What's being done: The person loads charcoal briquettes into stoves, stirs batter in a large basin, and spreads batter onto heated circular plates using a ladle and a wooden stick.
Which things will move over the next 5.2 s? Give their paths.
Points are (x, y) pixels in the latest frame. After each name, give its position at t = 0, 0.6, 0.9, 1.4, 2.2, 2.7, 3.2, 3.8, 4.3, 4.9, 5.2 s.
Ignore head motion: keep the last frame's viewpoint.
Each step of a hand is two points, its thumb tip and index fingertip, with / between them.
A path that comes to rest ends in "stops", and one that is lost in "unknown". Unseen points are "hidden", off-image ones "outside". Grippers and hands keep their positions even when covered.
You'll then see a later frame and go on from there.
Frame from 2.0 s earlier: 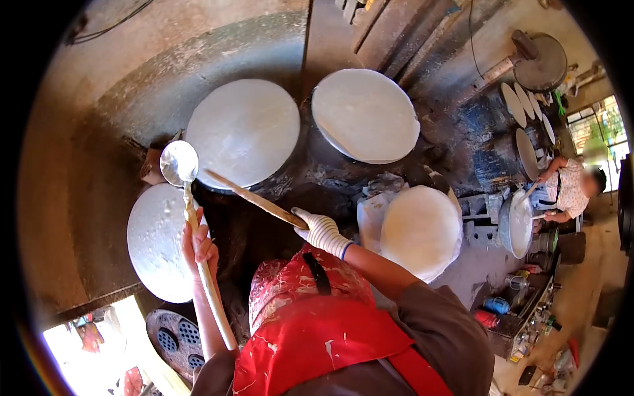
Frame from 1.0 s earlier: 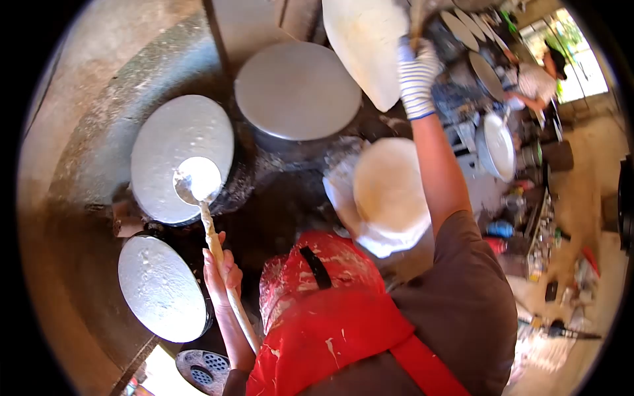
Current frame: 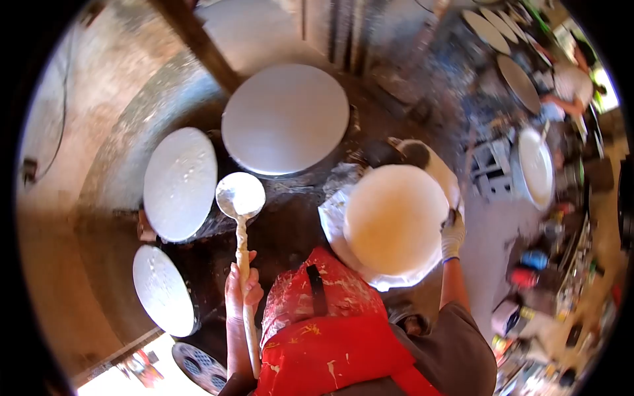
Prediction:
long-handled metal ladle: (242, 247) (235, 309) (255, 354) outside outside outside outside outside outside outside outside
flat wooden spreading stick: (394, 166) (206, 64) (156, 228) outside outside outside outside outside (378, 389) (366, 392) (367, 391)
left hand: (229, 266)/(252, 254) (236, 324)/(245, 309) (258, 362)/(258, 348) outside outside outside outside outside outside/(369, 393) outside/(357, 395) outside/(358, 394)
right hand: (448, 210)/(444, 210) (228, 59)/(237, 56) (180, 228)/(176, 220) outside outside outside outside outside (291, 359)/(289, 352) (273, 341)/(273, 339) (243, 326)/(242, 322)

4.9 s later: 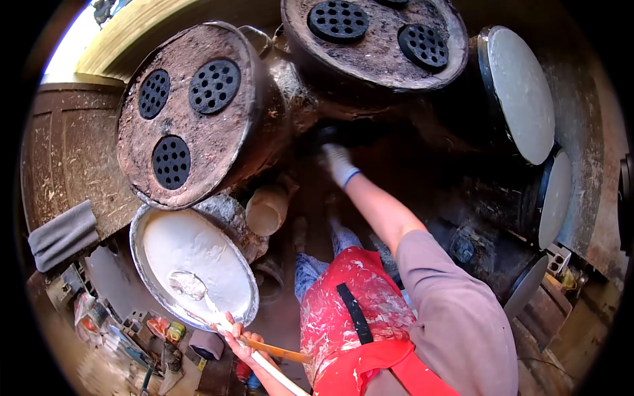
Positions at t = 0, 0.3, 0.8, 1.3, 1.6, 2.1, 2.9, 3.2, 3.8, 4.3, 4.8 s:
long-handled metal ladle: (224, 321) (224, 318) (225, 323) (218, 341) (200, 371) (205, 373) (529, 345) (525, 336) (529, 321) (542, 315) (543, 299)
flat wooden spreading stick: (256, 345) (252, 341) (253, 343) (216, 355) (205, 378) (285, 369) (506, 371) (502, 353) (513, 337) (506, 334) (528, 321)
left hand: (224, 334)/(226, 314) (222, 331)/(226, 312) (225, 333)/(228, 314) (215, 347)/(218, 331) (189, 377)/(195, 359) (201, 374)/(206, 364) (530, 347)/(525, 348) (524, 341)/(523, 339) (528, 325)/(530, 327) (541, 316)/(545, 319) (542, 302)/(545, 302)
right hand: (322, 146)/(321, 146) (371, 116)/(374, 115) (374, 117)/(377, 118) (252, 382)/(254, 375) (236, 394)/(232, 389) outside/(308, 388) (470, 393)/(477, 391) (476, 364)/(482, 365) (497, 343)/(498, 346) (498, 327)/(497, 332) (526, 314)/(522, 317)

